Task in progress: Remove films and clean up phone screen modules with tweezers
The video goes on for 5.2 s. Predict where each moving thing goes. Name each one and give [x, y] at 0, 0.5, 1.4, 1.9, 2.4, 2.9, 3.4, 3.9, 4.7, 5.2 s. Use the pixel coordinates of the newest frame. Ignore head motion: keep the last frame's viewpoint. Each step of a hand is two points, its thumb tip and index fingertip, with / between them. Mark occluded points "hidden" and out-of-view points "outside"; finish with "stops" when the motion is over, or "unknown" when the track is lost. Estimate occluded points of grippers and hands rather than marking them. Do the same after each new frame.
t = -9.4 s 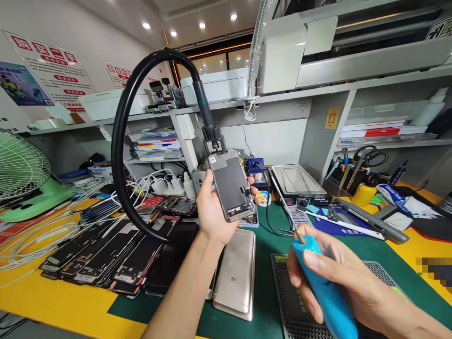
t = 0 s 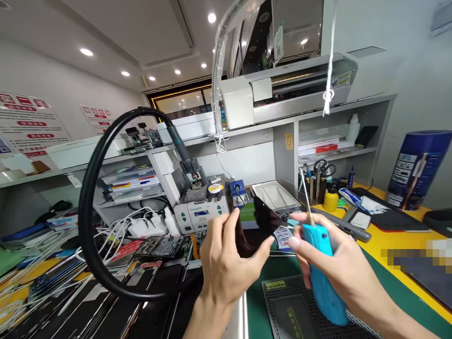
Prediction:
phone screen module: [256, 226] [267, 249] [220, 218] [220, 218] [230, 224] [237, 218] [238, 233] [247, 239] stops
blue electric glue remover tool: [323, 268] [323, 252] [342, 261] [322, 242] [316, 242] [329, 244] stops
left hand: [261, 241]/[240, 208] [260, 228]/[266, 228] [209, 210]/[229, 209] [209, 212]/[230, 209] [217, 215]/[240, 212] [241, 218]/[231, 209] [214, 213]/[252, 217] [223, 218]/[258, 218] [225, 218]/[256, 220] [245, 222]/[263, 224]
right hand: [288, 236]/[289, 218] [291, 227]/[294, 216] [301, 233]/[294, 222] [309, 246]/[303, 235] [301, 242]/[296, 231] [247, 252]/[248, 242] [251, 268]/[254, 282] [260, 257]/[269, 263] [265, 247]/[269, 262] [265, 249]/[265, 255]

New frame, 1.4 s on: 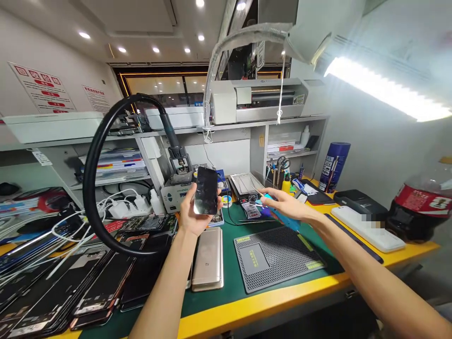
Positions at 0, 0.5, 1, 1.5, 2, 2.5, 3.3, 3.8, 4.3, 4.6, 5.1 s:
phone screen module: [206, 191] [206, 192] [214, 195] [219, 192] [220, 199] [226, 204] [226, 204] [227, 202] [227, 200] stops
blue electric glue remover tool: [281, 214] [274, 210] [271, 211] [279, 210] stops
left hand: [198, 185]/[214, 185] [198, 186]/[214, 185] [205, 188]/[221, 188] [222, 190]/[214, 186] [203, 186]/[230, 189] [209, 190]/[234, 191] [211, 190]/[233, 192] [226, 192]/[237, 195] [241, 204]/[241, 198] stops
right hand: [261, 200]/[258, 196] [267, 212]/[264, 207] [262, 212]/[260, 206] [225, 215]/[226, 211] [228, 218]/[229, 230] [234, 213]/[239, 218] [237, 208]/[239, 218] [237, 209]/[237, 214] [242, 206]/[237, 208] [243, 205]/[241, 214] [243, 204]/[241, 215]

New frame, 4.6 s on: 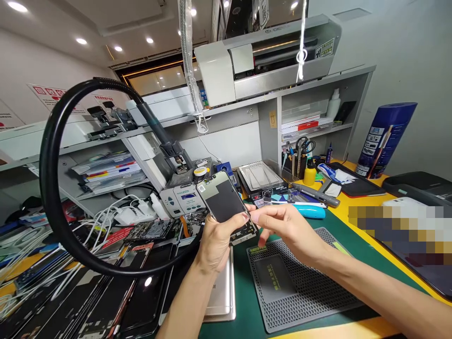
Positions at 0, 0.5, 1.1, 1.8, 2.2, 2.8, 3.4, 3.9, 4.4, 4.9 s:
right hand: [250, 218]/[250, 230] [251, 216]/[250, 231] [246, 215]/[245, 233] [249, 220]/[244, 227] [249, 220]/[254, 233] [249, 219]/[255, 233] [249, 216]/[256, 232] stops

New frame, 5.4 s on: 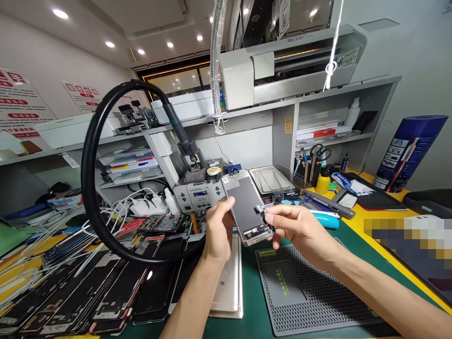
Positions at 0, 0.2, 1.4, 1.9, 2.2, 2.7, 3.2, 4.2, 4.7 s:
phone screen module: [246, 206] [248, 203] [259, 186] [261, 183] [266, 186] [265, 187] [267, 189] [263, 225] [266, 230]
left hand: [234, 197]/[243, 205] [226, 194]/[235, 202] [249, 205]/[252, 213] [254, 207]/[256, 214] [258, 212]/[259, 217] [257, 213]/[259, 218] [259, 215]/[261, 221] [249, 207]/[261, 202] [257, 215]/[259, 203]
right hand: [265, 217]/[262, 219] [266, 214]/[264, 217] [280, 199]/[268, 201] [283, 194]/[276, 201] [284, 188]/[281, 198] [280, 191]/[276, 199] [281, 193]/[277, 201] [273, 221]/[272, 229] [274, 222]/[283, 237]

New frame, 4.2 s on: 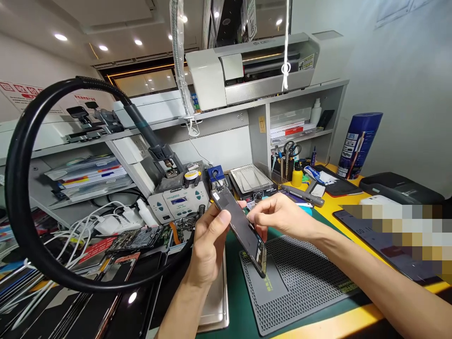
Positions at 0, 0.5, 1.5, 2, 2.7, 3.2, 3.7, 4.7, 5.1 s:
phone screen module: [240, 226] [243, 231] [253, 229] [256, 229] [256, 229] [278, 241] [279, 232] stops
left hand: [224, 210]/[238, 203] [231, 217]/[235, 204] [239, 227]/[234, 207] [240, 226]/[235, 210] [227, 224]/[233, 210] [247, 227]/[242, 209] [255, 226]/[243, 210] [255, 228]/[243, 212] [252, 227]/[243, 211]
right hand: [251, 221]/[251, 229] [251, 221]/[261, 235] [256, 214]/[258, 217] [253, 212]/[266, 220] [254, 214]/[263, 220] [251, 212]/[262, 224] [254, 212]/[267, 221] [253, 210]/[270, 220] [256, 206]/[265, 216]

